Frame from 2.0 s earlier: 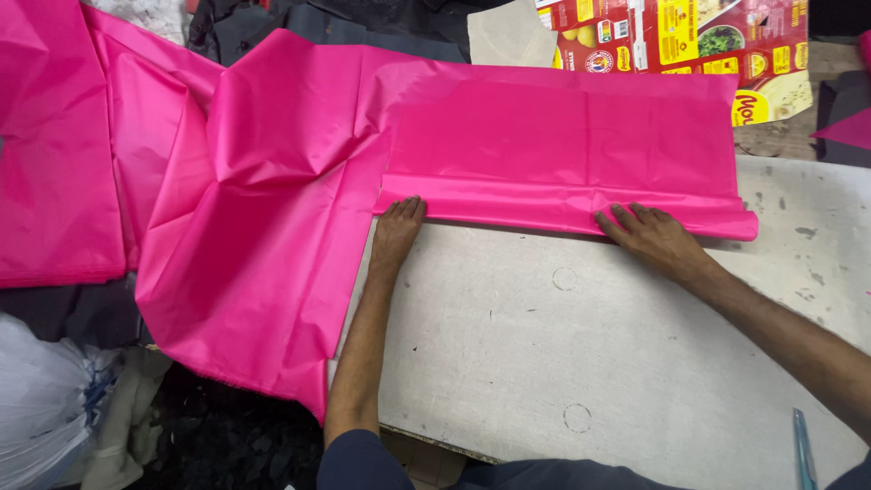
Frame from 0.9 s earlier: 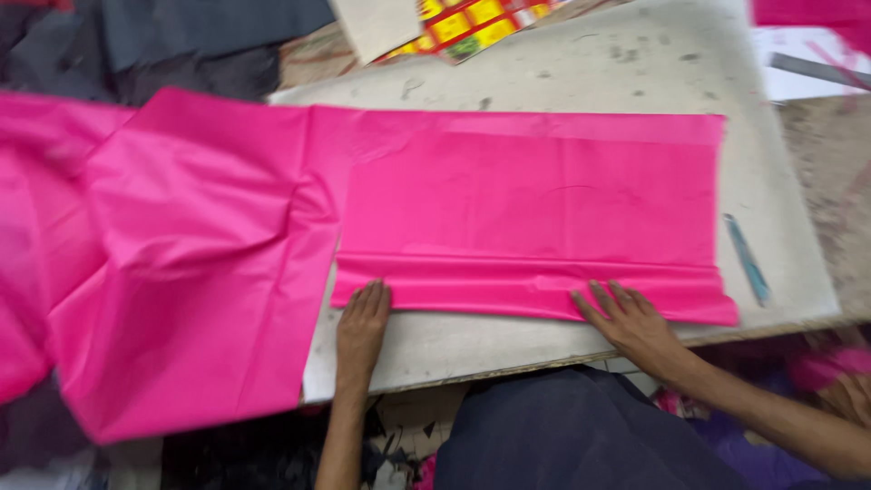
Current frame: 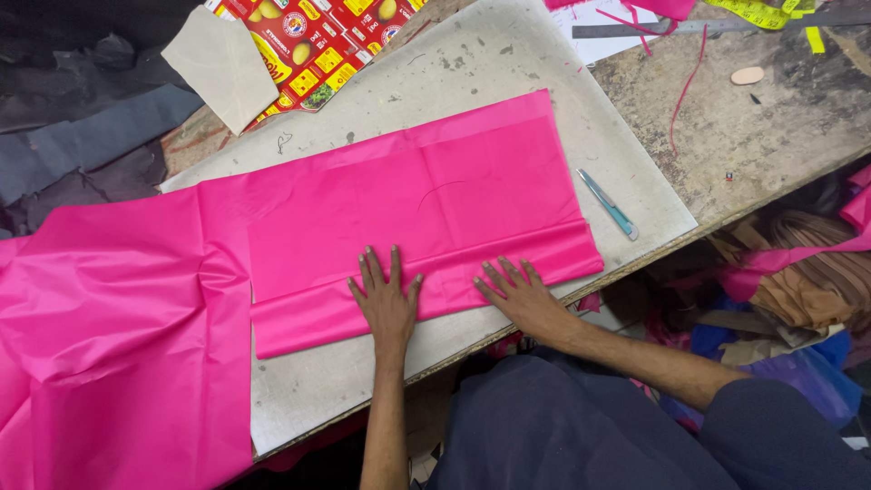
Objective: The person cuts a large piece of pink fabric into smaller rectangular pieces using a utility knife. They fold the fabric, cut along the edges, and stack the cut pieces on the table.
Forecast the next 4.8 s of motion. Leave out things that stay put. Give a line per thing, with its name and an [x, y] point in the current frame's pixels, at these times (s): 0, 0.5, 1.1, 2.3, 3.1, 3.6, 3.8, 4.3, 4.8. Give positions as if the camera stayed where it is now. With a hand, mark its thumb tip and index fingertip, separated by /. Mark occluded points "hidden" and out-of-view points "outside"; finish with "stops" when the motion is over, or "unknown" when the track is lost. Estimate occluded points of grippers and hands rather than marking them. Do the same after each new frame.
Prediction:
teal utility knife: [608, 204] [608, 204] hidden [614, 192] [469, 145] [334, 172] [334, 174] [343, 177] [400, 166]
left hand: [419, 279]/[391, 249] [427, 279]/[396, 249] [345, 246]/[299, 230] [334, 248]/[277, 232] [371, 213]/[316, 193] [382, 215]/[315, 195] [383, 215]/[315, 196] [381, 222]/[311, 195] [380, 221]/[307, 196]
right hand: [514, 306]/[477, 277] [534, 305]/[486, 281] [525, 285]/[505, 275] [632, 207]/[632, 194] [489, 157]/[474, 147] [337, 179]/[324, 174] [336, 180]/[324, 177] [336, 195]/[324, 183] [396, 184]/[382, 173]

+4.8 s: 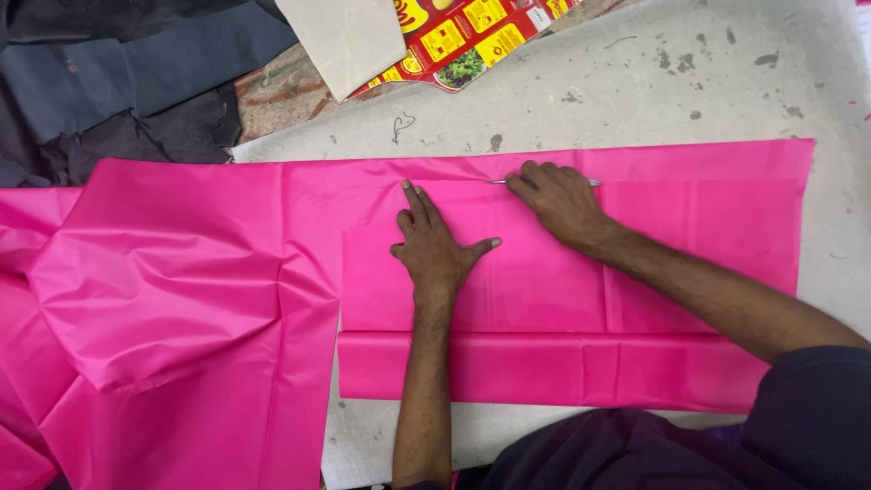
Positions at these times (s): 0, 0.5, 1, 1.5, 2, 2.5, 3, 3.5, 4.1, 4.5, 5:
teal utility knife: [546, 182] [679, 187] outside [767, 170] [397, 213] [402, 208] [428, 198] [469, 143] [442, 124] [376, 215] [367, 244]
left hand: [501, 246]/[414, 192] [490, 246]/[408, 192] [492, 244]/[410, 189] [463, 243]/[406, 206] [381, 244]/[309, 193] [388, 245]/[307, 195] [388, 248]/[309, 203] [391, 251]/[313, 204] [356, 254]/[290, 223] [414, 304]/[368, 291] [437, 288]/[381, 277]
right hand: [530, 199]/[514, 181] [660, 201]/[646, 184] outside/[862, 193] [772, 199]/[759, 182] [401, 216]/[391, 212] [393, 218]/[376, 212] [423, 216]/[401, 208] [464, 159]/[452, 165] [451, 141]/[423, 143] [386, 232]/[365, 238] [378, 267]/[362, 272]

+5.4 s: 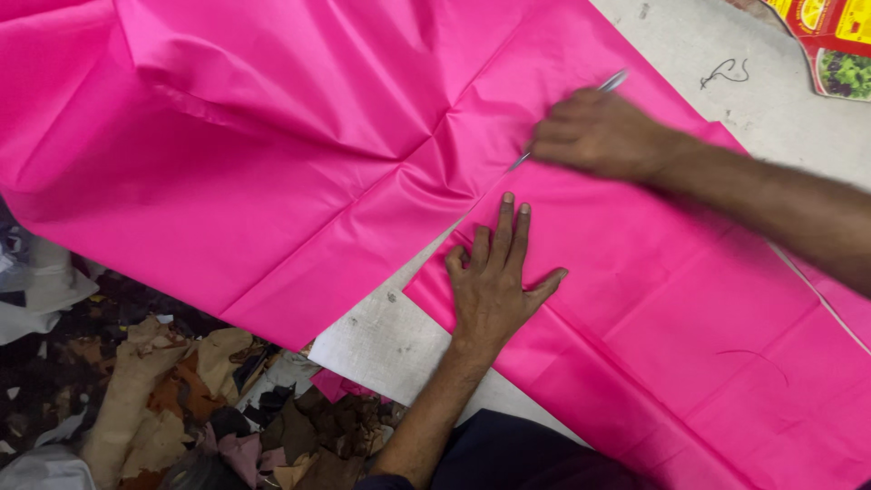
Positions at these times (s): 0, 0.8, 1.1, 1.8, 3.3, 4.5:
teal utility knife: [569, 120] [623, 61] [669, 17] hidden [869, 426] outside
pink fabric panel: hidden hidden hidden [589, 375] [589, 375] [567, 349]
narrow pink fabric strip: [837, 293] [837, 293] [837, 293] outside hidden hidden
left hand: [564, 269]/[520, 210] [612, 234]/[580, 157] [600, 202]/[584, 129] [563, 145]/[571, 92] [760, 411]/[865, 377] [613, 339]/[655, 292]
right hand: [557, 152]/[538, 145] [603, 104]/[591, 88] [663, 47]/[640, 32] outside outside [745, 489]/[813, 465]

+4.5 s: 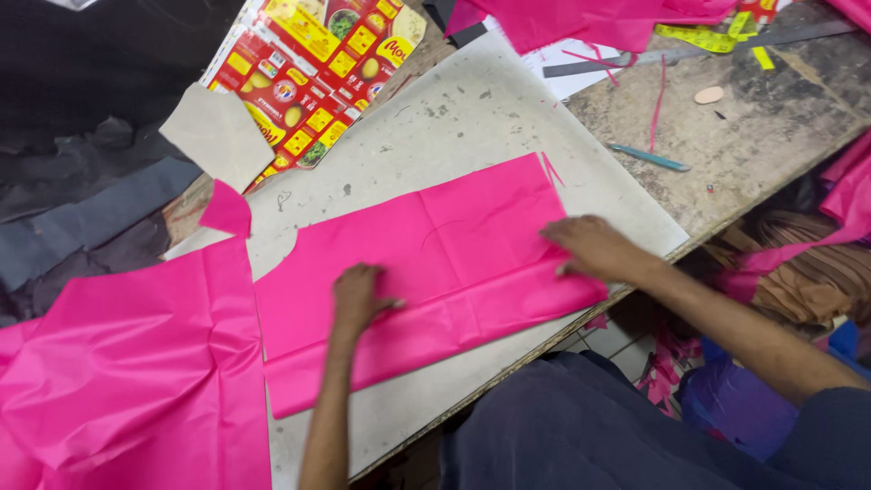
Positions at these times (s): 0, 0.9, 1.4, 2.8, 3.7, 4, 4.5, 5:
pink fabric pattern panel: [422, 272] [424, 259] [308, 115] [478, 265] [506, 291] [506, 287] [503, 292] [491, 283]
pink fabric panel: [442, 333] [441, 310] [302, 142] [451, 199] [449, 207] stops
left hand: [411, 303]/[390, 266] [314, 358]/[314, 344] [67, 240]/[70, 238] [424, 302]/[422, 272] [470, 353]/[452, 349] [487, 341]/[474, 326] [497, 337]/[471, 309] [451, 339]/[444, 315]
right hand: [563, 264]/[545, 219] [571, 220]/[536, 220] [602, 16]/[576, 7] [549, 232]/[526, 221] [591, 251]/[588, 231] [573, 271]/[560, 264] [550, 297]/[532, 283] [538, 255]/[524, 254]

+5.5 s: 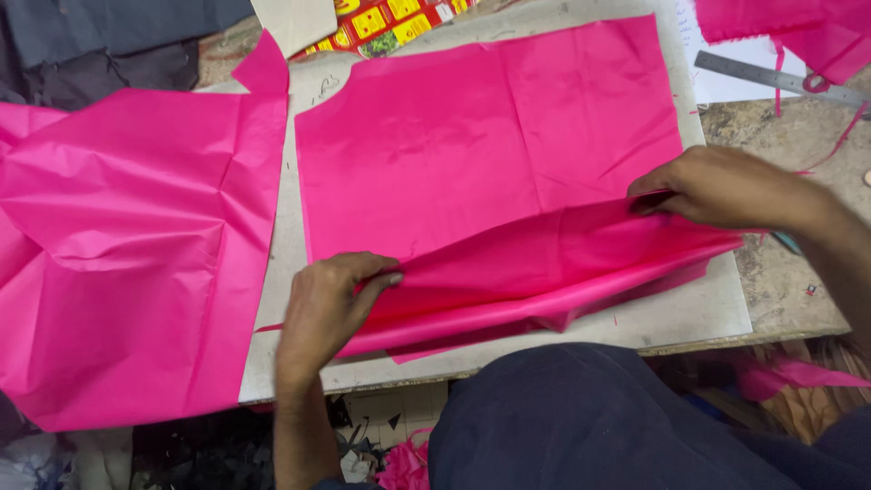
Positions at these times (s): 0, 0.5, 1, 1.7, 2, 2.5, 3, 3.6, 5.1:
pink fabric pattern panel: [517, 265] [486, 148] [490, 151] [481, 157] [500, 137] [609, 88] outside outside outside
pink fabric panel: [490, 157] [490, 157] [490, 157] [490, 157] [490, 157] [490, 157] [490, 157] [495, 199] [506, 190]
left hand: [394, 286]/[393, 275] [364, 85]/[360, 60] [488, 251]/[491, 213] [521, 252]/[518, 213] [500, 183]/[506, 162] [617, 147]/[650, 110] [480, 250]/[483, 219] [327, 257]/[309, 261] [320, 223]/[302, 183]
right hand: [656, 213]/[634, 205] [583, 47]/[578, 28] [551, 91]/[548, 29] [568, 239]/[553, 220] [561, 210]/[555, 177] [742, 70]/[677, 20] outside [673, 210]/[699, 194] [596, 205]/[589, 198]

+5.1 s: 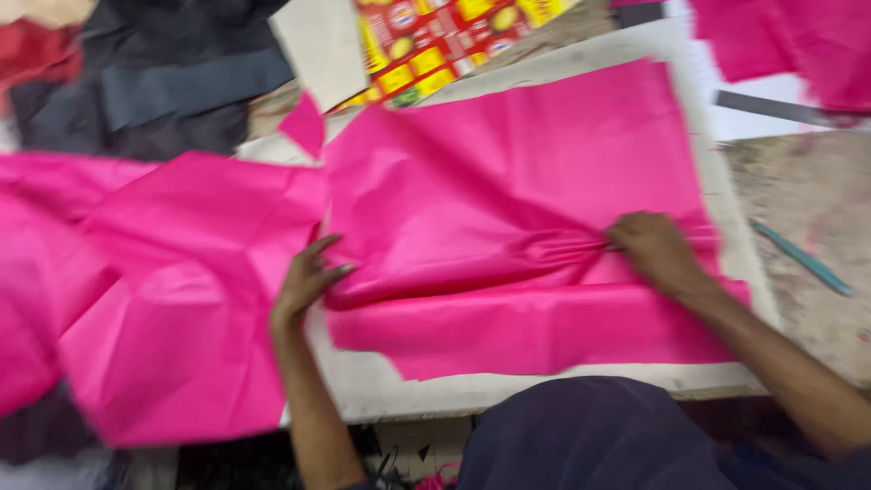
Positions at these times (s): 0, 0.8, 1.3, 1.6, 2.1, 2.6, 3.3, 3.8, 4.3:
teal utility knife: [802, 257] [802, 257] [802, 257] [799, 242] [405, 223] [338, 200] [717, 123] [843, 191] [843, 191]
pink fabric panel: [524, 231] [539, 229] [531, 236] [531, 236] [531, 236] [482, 263] [509, 238] [517, 251] [524, 251]
pink fabric panel: hidden [349, 234] [342, 245] [351, 237] [354, 242] [654, 98] stops
left hand: [350, 261]/[335, 225] [327, 235]/[331, 226] [327, 266]/[329, 258] [333, 252]/[337, 247] [331, 238]/[335, 236] [324, 235]/[328, 232] [336, 245]/[313, 231] [343, 233]/[330, 231] [343, 234]/[323, 204]
right hand: [620, 241]/[612, 234] [660, 217]/[654, 213] [847, 226]/[845, 205] [796, 255]/[797, 247] [409, 216]/[426, 218] [322, 196]/[343, 214] [724, 130]/[723, 134] [678, 213]/[706, 171] [690, 206]/[686, 174]

